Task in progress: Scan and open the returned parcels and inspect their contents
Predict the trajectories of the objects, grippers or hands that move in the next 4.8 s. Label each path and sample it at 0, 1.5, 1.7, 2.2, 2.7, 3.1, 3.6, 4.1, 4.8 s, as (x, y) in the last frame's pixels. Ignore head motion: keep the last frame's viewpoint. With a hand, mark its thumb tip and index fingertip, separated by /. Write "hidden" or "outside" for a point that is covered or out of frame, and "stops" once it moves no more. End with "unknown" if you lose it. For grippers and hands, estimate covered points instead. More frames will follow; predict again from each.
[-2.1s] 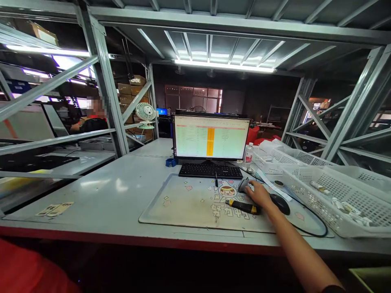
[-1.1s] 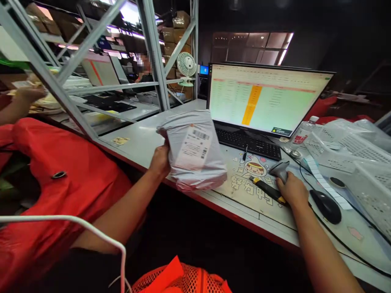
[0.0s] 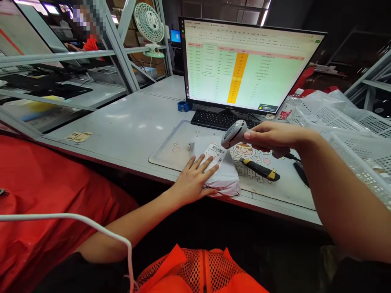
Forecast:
gray barcode scanner: (239, 134) hidden hidden (270, 155) stops
gray plastic mailer bag: (215, 168) (208, 168) (209, 169) (209, 171) (210, 171) (211, 170) (211, 170) (211, 171) (195, 144)
left hand: (217, 192)/(218, 167) (200, 190)/(209, 172) (201, 191)/(209, 172) (202, 196)/(210, 177) (195, 197)/(208, 187) (195, 197)/(208, 188) (195, 197)/(208, 188) (197, 197)/(208, 188) (184, 157)/(182, 148)
right hand: (242, 138)/(255, 142) (249, 133)/(249, 131) (247, 132)/(246, 129) (234, 145)/(230, 139) (244, 159)/(240, 150) (254, 173)/(253, 163) (254, 174)/(252, 164) (253, 173)/(253, 164) (254, 169)/(255, 162)

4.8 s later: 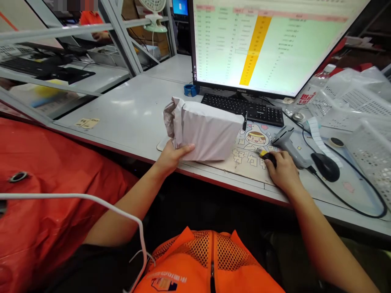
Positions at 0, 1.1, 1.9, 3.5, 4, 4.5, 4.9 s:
black and yellow utility knife: (268, 157) (267, 159) (276, 171) stops
gray plastic mailer bag: (205, 131) (205, 137) (211, 153) hidden hidden hidden hidden
white product box: hidden hidden hidden (238, 237) (215, 148) (232, 127) (236, 122)
left hand: (194, 145)/(191, 135) (189, 144)/(193, 138) (212, 146)/(211, 144) (204, 247)/(216, 199) (197, 142)/(198, 137) (221, 134)/(213, 125) (229, 130)/(217, 125)
right hand: (267, 159)/(269, 152) (263, 160)/(260, 153) (212, 132)/(212, 128) unknown

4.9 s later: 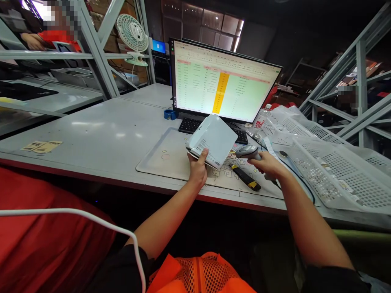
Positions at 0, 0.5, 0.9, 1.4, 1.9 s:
gray barcode scanner: (250, 153) (243, 161) (254, 152) (258, 159) (258, 159)
white product box: (212, 142) (208, 143) (162, 148) stops
left hand: (207, 148)/(197, 144) (203, 149)/(192, 147) (156, 152)/(143, 148) (156, 163)/(149, 158) (157, 161)/(150, 158)
right hand: (248, 162)/(250, 164) (245, 171)/(244, 170) (251, 159)/(256, 155) (227, 139)/(231, 135) (226, 134)/(230, 129)

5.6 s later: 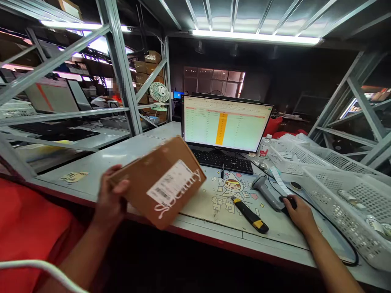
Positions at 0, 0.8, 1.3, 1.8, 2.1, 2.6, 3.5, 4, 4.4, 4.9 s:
gray barcode scanner: (266, 192) (263, 186) (228, 237) (248, 190) (253, 185) stops
black and yellow utility knife: (249, 215) (249, 215) (249, 215) (249, 215) (249, 215) (249, 215) (249, 215) (250, 197) (244, 182) (248, 200)
brown cardboard shipping box: hidden (204, 180) (206, 177) (204, 177) (190, 177) (187, 179) (189, 178) (192, 180) (191, 183) (191, 183)
right hand: (284, 199)/(285, 197) (262, 194)/(269, 192) (248, 247)/(236, 232) (253, 204)/(256, 204) (255, 193)/(262, 193) (242, 171)/(242, 166) (228, 181)/(227, 175) (237, 179)/(234, 177) (226, 164)/(222, 163) (228, 178)/(224, 167)

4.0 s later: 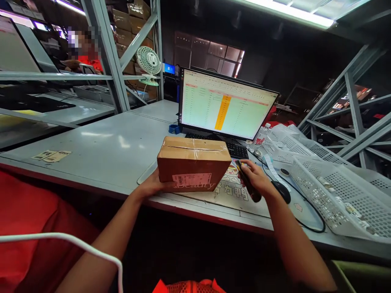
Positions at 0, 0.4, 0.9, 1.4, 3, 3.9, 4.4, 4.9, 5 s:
black and yellow utility knife: (248, 181) (247, 169) (251, 186) (244, 198) (257, 225) (133, 214) (241, 186) (273, 187) (259, 189)
brown cardboard shipping box: (194, 164) (192, 168) (192, 168) hidden hidden hidden (210, 181) (191, 178) (192, 168)
right hand: (239, 165)/(235, 163) (231, 151)/(225, 149) (235, 165)/(229, 153) (237, 174)/(233, 166) (246, 206)/(239, 182) (176, 195)/(147, 177) (262, 193)/(237, 172) (274, 190)/(263, 177) (257, 190)/(251, 177)

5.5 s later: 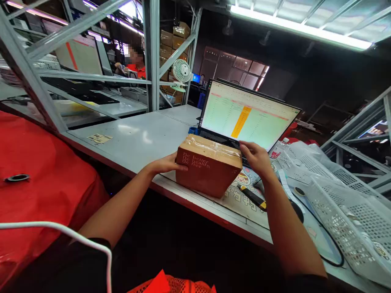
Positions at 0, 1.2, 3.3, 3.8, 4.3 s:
brown cardboard shipping box: (208, 166) (214, 165) (265, 194) hidden hidden
left hand: (188, 169)/(194, 153) (218, 163)/(208, 158) unknown
right hand: (239, 147)/(236, 142) (217, 136)/(222, 146) (302, 275)/(312, 216) unknown

